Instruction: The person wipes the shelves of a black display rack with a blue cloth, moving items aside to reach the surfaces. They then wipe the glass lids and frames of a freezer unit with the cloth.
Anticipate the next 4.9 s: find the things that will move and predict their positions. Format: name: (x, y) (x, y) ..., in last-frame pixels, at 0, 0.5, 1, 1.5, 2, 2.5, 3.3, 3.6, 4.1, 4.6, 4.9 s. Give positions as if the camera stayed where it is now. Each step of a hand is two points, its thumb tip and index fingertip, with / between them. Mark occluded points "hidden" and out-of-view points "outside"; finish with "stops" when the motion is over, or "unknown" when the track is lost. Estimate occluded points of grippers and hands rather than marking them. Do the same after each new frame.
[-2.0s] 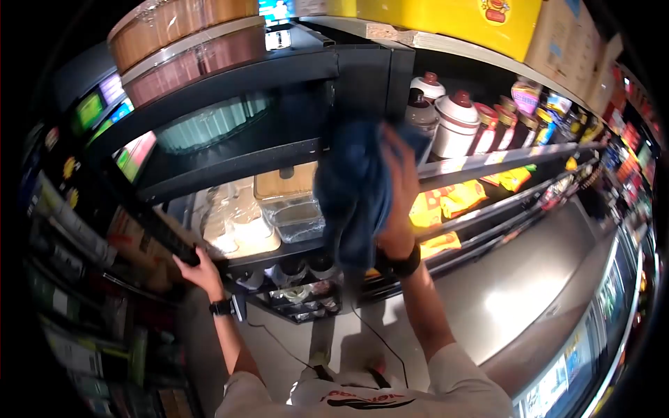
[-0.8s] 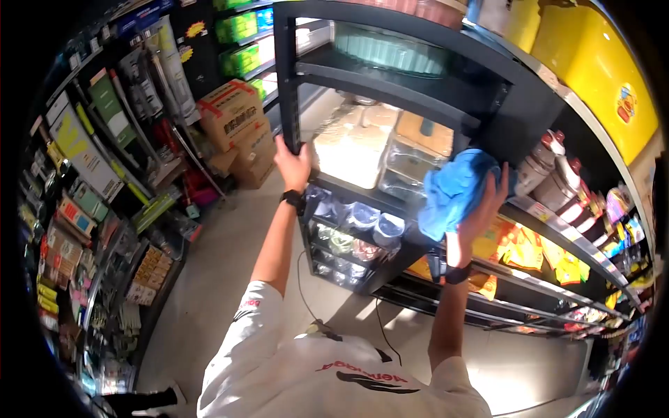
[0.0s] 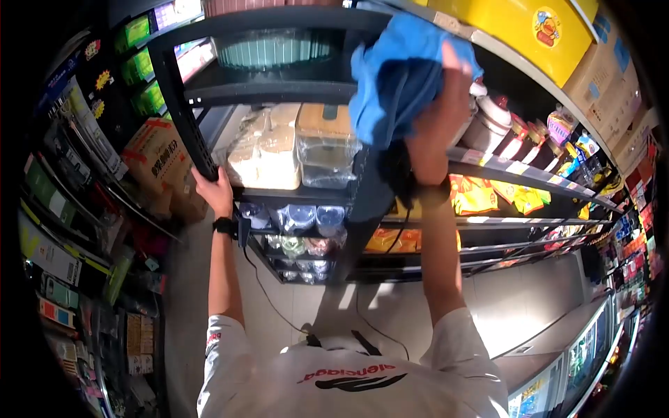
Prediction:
blue cleaning cloth: (402, 78) (370, 195) (374, 255) (375, 237) (378, 229) (439, 156) (391, 134) (302, 107) (295, 97) (272, 100) (187, 120)
right hand: (418, 87)/(439, 49) (378, 186)/(389, 172) (372, 264)/(379, 251) (373, 245)/(377, 232) (385, 220)/(391, 215) (433, 153)/(439, 139) (395, 132)/(403, 104) (323, 115)/(312, 69) (306, 101)/(329, 66) (285, 99)/(297, 64) (212, 124)/(195, 87)

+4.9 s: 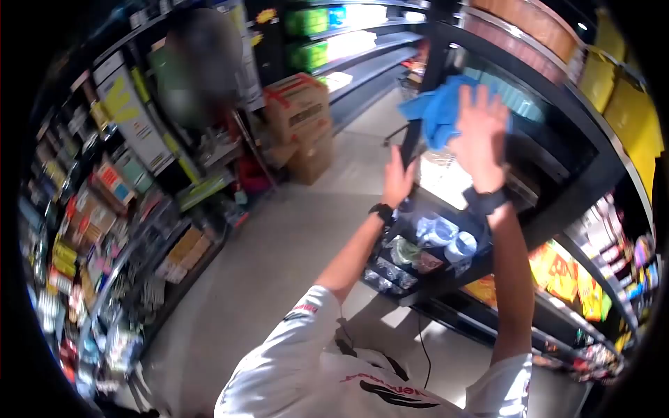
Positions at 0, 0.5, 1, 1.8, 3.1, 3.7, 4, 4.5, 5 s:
blue cleaning cloth: (443, 110) (433, 109) (458, 136) (469, 137) (537, 165) (552, 223) (592, 183) (623, 242) (631, 217)
left hand: (415, 160)/(402, 147) (413, 159)/(403, 148) (414, 163)/(397, 144) (419, 161)/(402, 144) (422, 159)/(407, 148) (418, 160)/(405, 147) (420, 160)/(407, 150) (517, 240)/(518, 215) (574, 234)/(580, 213)
right hand: (461, 127)/(468, 91) (461, 106)/(452, 81) (475, 134)/(464, 104) (500, 141)/(496, 120) (555, 174)/(558, 158) (563, 215)/(583, 201) (594, 197)/(615, 175) (622, 242)/(637, 232) (637, 217)/(646, 203)

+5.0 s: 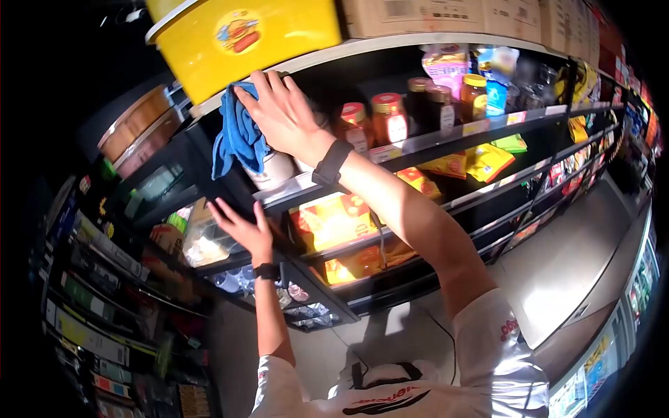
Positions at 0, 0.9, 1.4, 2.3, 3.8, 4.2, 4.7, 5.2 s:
blue cleaning cloth: (240, 131) (496, 67) (544, 69) (565, 128) (270, 234) (356, 200) (552, 137) (566, 170)
left hand: (256, 202)/(217, 198) (254, 201)/(228, 197) (421, 133)/(395, 115) (528, 201)/(525, 197) (400, 335)/(399, 332) (421, 316)/(420, 315) (497, 263)/(496, 261) (526, 239)/(524, 236)
right hand: (264, 108)/(248, 85) (507, 58)/(496, 35) (553, 66)/(547, 50) (568, 126)/(568, 117) (271, 232)/(282, 212) (370, 188)/(370, 176) (551, 135)/(550, 119) (563, 166)/(563, 154)

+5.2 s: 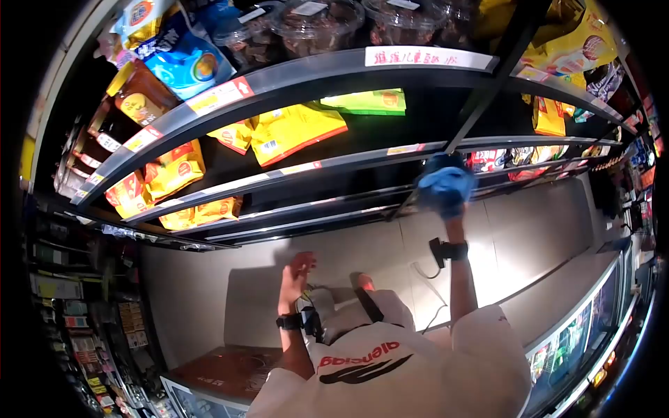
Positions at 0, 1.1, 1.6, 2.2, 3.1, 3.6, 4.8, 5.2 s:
blue cleaning cloth: (445, 186) (195, 234) (147, 243) (150, 241) (422, 179) (484, 287) (473, 411) outside
left hand: (308, 263)/(313, 255) (194, 299)/(200, 294) (217, 341)/(217, 338) (220, 344)/(224, 341) (301, 277)/(301, 276) (383, 256)/(384, 254) (517, 381)/(524, 379) (519, 380)/(525, 381)
right hand: (439, 176)/(458, 154) (199, 230)/(193, 203) (151, 238)/(133, 223) (158, 241)/(140, 219) (433, 180)/(439, 155) (478, 293)/(484, 288) (459, 417)/outside outside

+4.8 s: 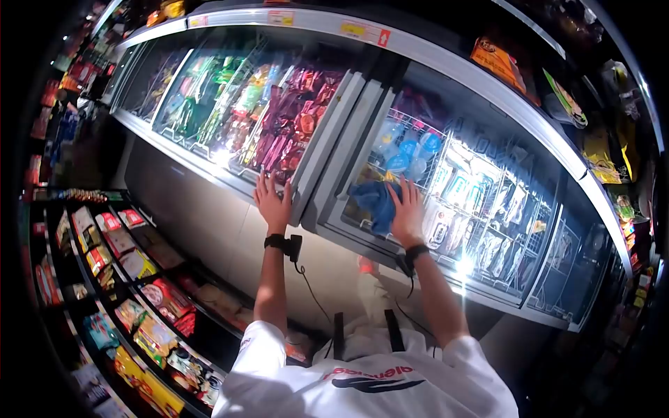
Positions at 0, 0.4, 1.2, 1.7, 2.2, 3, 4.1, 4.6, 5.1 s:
blue cleaning cloth: (376, 204) (389, 133) (257, 176) (266, 137) (262, 137) (256, 138) (163, 89) (183, 51) (136, 96)
left hand: (286, 185)/(274, 172) (282, 182)/(272, 166) (216, 163)/(211, 145) (191, 146)/(187, 132) (193, 144)/(191, 128) (166, 163)/(165, 151) (129, 113)/(127, 110) (126, 108)/(124, 104) (123, 110)/(123, 105)
right hand: (400, 210)/(391, 183) (397, 142)/(392, 113) (271, 190)/(268, 162) (277, 147)/(271, 126) (291, 49)/(304, 43) (255, 151)/(262, 134) (164, 97)/(166, 84) (182, 49)/(189, 43) (138, 98)/(138, 89)

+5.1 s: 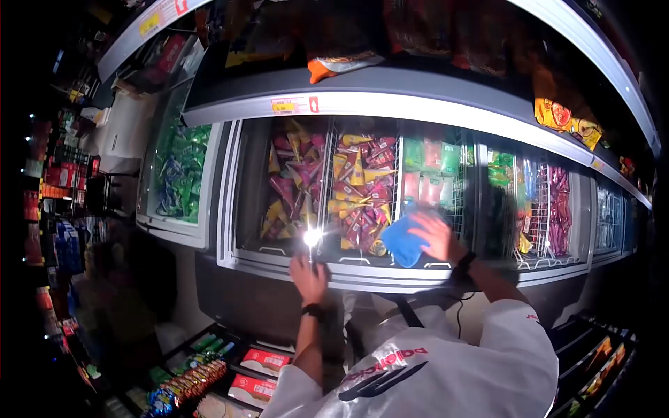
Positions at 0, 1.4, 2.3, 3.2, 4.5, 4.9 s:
blue cleaning cloth: (406, 238) (439, 282) (510, 277) (516, 273) (592, 228) (561, 212)
left hand: (318, 265)/(302, 254) (312, 271)/(289, 257) (401, 273)/(387, 266) (398, 272)/(385, 262) (486, 254)/(475, 246) (506, 246)/(495, 239)
right hand: (422, 240)/(411, 225) (445, 292)/(451, 277) (513, 292)/(517, 282) (525, 284)/(529, 270) (588, 230)/(591, 227) (563, 228)/(565, 215)

